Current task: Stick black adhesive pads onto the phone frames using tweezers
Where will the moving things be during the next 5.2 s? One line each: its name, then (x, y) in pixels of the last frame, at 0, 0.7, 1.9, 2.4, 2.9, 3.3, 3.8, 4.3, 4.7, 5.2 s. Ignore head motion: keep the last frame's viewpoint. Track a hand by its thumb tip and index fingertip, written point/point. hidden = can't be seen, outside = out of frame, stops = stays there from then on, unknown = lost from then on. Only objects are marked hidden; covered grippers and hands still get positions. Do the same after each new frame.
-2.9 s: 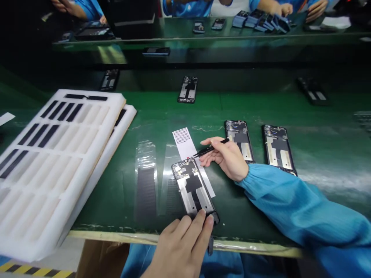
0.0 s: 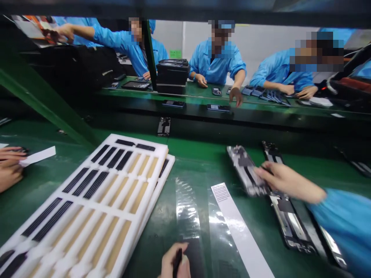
black tweezers: hidden (239, 249) hidden hidden (267, 209) (274, 205) (246, 181) (237, 181) (238, 181) (254, 189)
black flex cable strip: hidden hidden (189, 262) (200, 267) (211, 245) (210, 212) (210, 186) (213, 187) (216, 189) (221, 191)
black and silver phone frame: (247, 171) (249, 257) stops
right hand: (253, 170)/(264, 181) (258, 234)/(238, 248) unknown

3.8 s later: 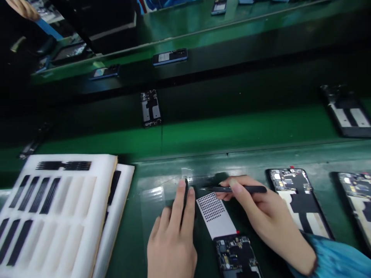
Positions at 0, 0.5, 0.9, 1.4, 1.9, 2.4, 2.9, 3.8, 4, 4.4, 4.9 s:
black tweezers: (235, 189) (222, 190) (222, 190) (243, 233) (254, 261) outside (259, 212) (259, 219) (260, 221) (265, 244) (257, 221)
black flex cable strip: (185, 197) (185, 206) (185, 217) (185, 237) (190, 268) (200, 264) hidden hidden hidden hidden hidden
left hand: (172, 229)/(192, 191) (171, 228)/(190, 193) (170, 225)/(190, 191) (192, 241)/(202, 232) outside/(215, 260) outside/(214, 231) (190, 243)/(217, 218) (204, 245)/(220, 218) (201, 246)/(219, 218) (202, 243)/(219, 217) (202, 243)/(218, 215)
right hand: (231, 183)/(220, 188) (219, 188)/(208, 189) (216, 187)/(207, 198) (238, 225)/(214, 220) (245, 251)/(217, 235) (296, 268)/(254, 256) (253, 212)/(240, 212) (250, 220)/(239, 220) (251, 219)/(239, 221) (254, 242)/(237, 241) (253, 222)/(236, 218)

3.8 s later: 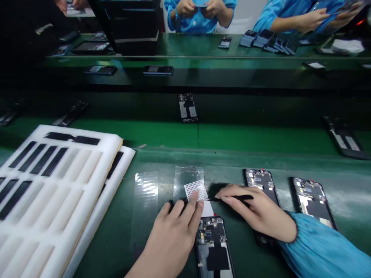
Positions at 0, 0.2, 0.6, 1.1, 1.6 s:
black tweezers: (232, 198) (232, 199) (233, 214) (230, 200) (246, 206)
left hand: (186, 222)/(202, 203) (183, 223)/(202, 203) (184, 221)/(201, 202) (184, 222)/(201, 201) (173, 231)/(196, 206)
right hand: (225, 198)/(217, 199) (226, 198)/(217, 200) (225, 213)/(213, 213) (227, 200)/(215, 199) (241, 202)/(227, 212)

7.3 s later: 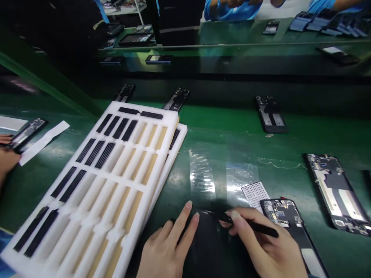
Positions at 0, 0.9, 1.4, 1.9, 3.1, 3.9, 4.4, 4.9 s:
black tweezers: (243, 223) hidden hidden hidden (266, 150) (275, 171) (270, 178) (274, 180)
black flex cable strip: hidden hidden hidden (208, 223) hidden (221, 179) (231, 183) (233, 193)

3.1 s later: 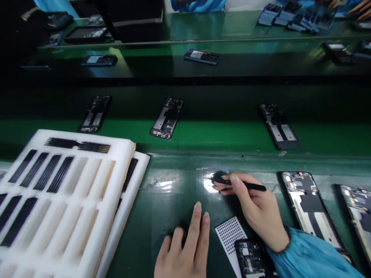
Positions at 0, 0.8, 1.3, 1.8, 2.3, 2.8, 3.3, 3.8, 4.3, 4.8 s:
black tweezers: (239, 183) (247, 232) (240, 249) (244, 259) (261, 274) (287, 233) (291, 244) (298, 253) stops
black flex cable strip: hidden (187, 235) (194, 251) (197, 270) outside hidden hidden hidden hidden hidden
left hand: (194, 242)/(206, 216) (193, 242)/(200, 232) (202, 261)/(215, 266) (197, 263)/(213, 251) (200, 267)/(215, 270) (207, 271)/(225, 247) (207, 272)/(229, 247) (226, 272)/(247, 248) stops
right hand: (232, 178)/(223, 179) (237, 219)/(223, 231) (230, 239)/(216, 249) (233, 248)/(218, 255) (258, 253)/(236, 252) (277, 229)/(258, 227) (285, 239)/(264, 237) (291, 252)/(274, 247) (286, 250)/(272, 248) (290, 248)/(264, 232)

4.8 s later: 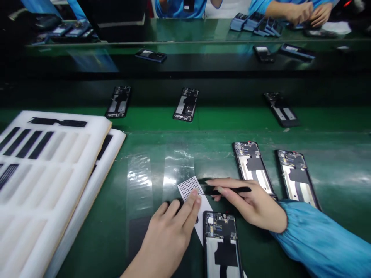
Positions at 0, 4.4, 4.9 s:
black tweezers: (227, 191) hidden (191, 242)
left hand: (180, 218)/(199, 200) (55, 147)/(49, 142) (57, 144)/(49, 145)

